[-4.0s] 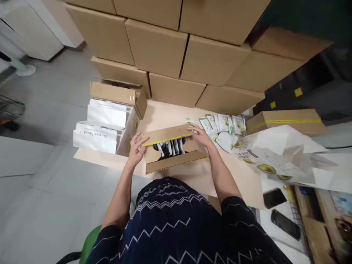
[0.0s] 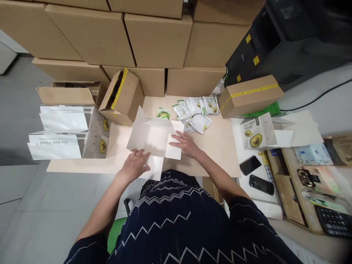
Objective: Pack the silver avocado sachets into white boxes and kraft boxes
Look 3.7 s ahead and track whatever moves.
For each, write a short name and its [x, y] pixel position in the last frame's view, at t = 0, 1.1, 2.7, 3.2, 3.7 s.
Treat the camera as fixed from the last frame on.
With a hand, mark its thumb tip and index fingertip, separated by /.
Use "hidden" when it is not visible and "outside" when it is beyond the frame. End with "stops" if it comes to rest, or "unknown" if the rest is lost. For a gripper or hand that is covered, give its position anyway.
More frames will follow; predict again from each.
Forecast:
silver avocado sachet: [201, 123] [201, 122] [178, 118] [157, 140] [161, 150]
left hand: [148, 166]/[150, 154] [154, 154]/[153, 155] [159, 157]/[157, 153] [161, 160]/[155, 152] [155, 154]/[153, 145]
right hand: [178, 145]/[169, 144] [203, 126]/[201, 124] [184, 123]/[183, 121] [166, 139]/[160, 140] [164, 150]/[163, 153]

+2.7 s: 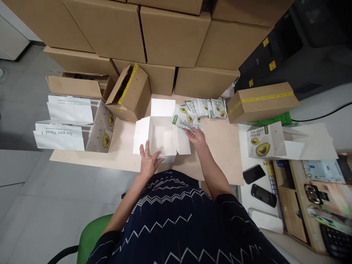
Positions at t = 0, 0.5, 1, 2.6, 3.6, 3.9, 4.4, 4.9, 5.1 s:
white Super Meal box: [163, 138] [163, 135] [164, 135] [157, 139] stops
silver avocado sachet: [184, 118] [161, 140] [163, 150] [164, 158] [164, 158] [164, 158] hidden hidden hidden
silver avocado sachet: [196, 127] [196, 127] [196, 127] [190, 130] [201, 120] [155, 142] [160, 154] [159, 155] [163, 154]
left hand: [161, 157]/[160, 152] [164, 160]/[158, 151] [158, 153]/[157, 144] [154, 159]/[156, 160] [156, 160]/[157, 161] [156, 160]/[158, 161] [155, 160]/[155, 155] [155, 159]/[157, 157] [154, 160]/[156, 159]
right hand: [190, 124]/[189, 122] [171, 139]/[165, 140] [168, 150]/[166, 153] [190, 142]/[191, 133] [223, 123]/[220, 110] [160, 140]/[154, 137] [152, 152]/[153, 156] [158, 160]/[156, 159] [175, 120]/[169, 121]

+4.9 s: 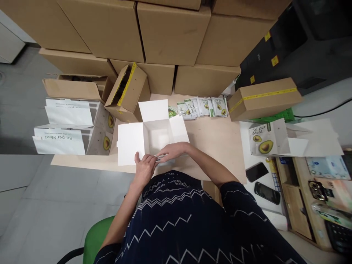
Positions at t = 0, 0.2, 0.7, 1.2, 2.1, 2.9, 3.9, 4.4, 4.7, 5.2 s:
white Super Meal box: [157, 139] [159, 140] [154, 145] [155, 143] [165, 143] stops
green and silver avocado sachet: [172, 112] [172, 112] [169, 113] [181, 131] [163, 147] [168, 152] [170, 153] stops
silver avocado sachet: [184, 110] [184, 110] [184, 110] [184, 110] [184, 110] [184, 110] hidden [217, 98] [163, 137] [161, 145]
left hand: [157, 161]/[158, 159] [156, 162]/[158, 161] [153, 167]/[155, 166] [154, 166]/[155, 165] [164, 163]/[164, 159] [164, 162]/[165, 156] [164, 162]/[165, 158] [164, 162]/[165, 158] [165, 163]/[166, 158] [164, 160]/[165, 153]
right hand: [160, 162]/[159, 161] [177, 122]/[171, 122] [166, 126]/[165, 113] [180, 143]/[176, 136] [168, 148]/[163, 149] [165, 154]/[160, 148] unknown

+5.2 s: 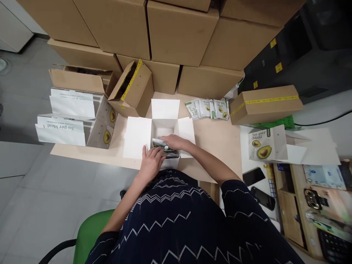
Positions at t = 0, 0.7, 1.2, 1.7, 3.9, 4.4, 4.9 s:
silver avocado sachet: [161, 142] [171, 148] [171, 148] [171, 148] hidden hidden hidden
silver avocado sachet: [192, 109] [192, 109] [191, 109] [200, 132] [172, 145] stops
silver avocado sachet: [221, 109] [221, 109] [221, 109] [221, 109] [221, 109] [221, 108] [214, 111]
left hand: [163, 156]/[164, 150] [160, 148]/[164, 148] [160, 148]/[164, 148] [160, 148]/[164, 149] [164, 145]/[164, 140] [164, 145]/[167, 143] [165, 145]/[167, 142]
right hand: [165, 143]/[162, 143] [193, 109]/[191, 110] [194, 120]/[192, 119] [205, 126]/[201, 131] [172, 126]/[169, 127] [214, 116]/[223, 109] unknown

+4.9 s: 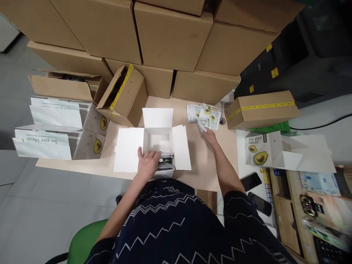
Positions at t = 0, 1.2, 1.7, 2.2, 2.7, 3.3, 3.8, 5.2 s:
silver avocado sachet: hidden [157, 142] [154, 144] [160, 148] [166, 152] [166, 152] [166, 152] hidden
silver avocado sachet: [210, 117] [210, 117] [210, 117] [210, 117] [210, 117] [209, 119] [201, 134] hidden

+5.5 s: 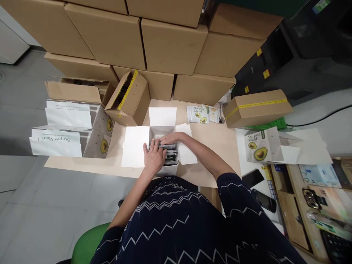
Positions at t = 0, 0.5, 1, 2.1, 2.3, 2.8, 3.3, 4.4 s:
silver avocado sachet: [200, 114] [197, 112] [196, 123] [163, 132] [161, 138] [164, 140] stops
silver avocado sachet: hidden hidden [194, 113] [194, 113] [194, 113] [194, 113] [194, 113] [197, 126]
right hand: [161, 145]/[159, 147] [193, 110]/[200, 106] [190, 129]/[192, 122] [170, 128]/[165, 129] [166, 135]/[161, 138] [165, 139]/[163, 139] [163, 134]/[160, 132] [191, 136]/[190, 130]

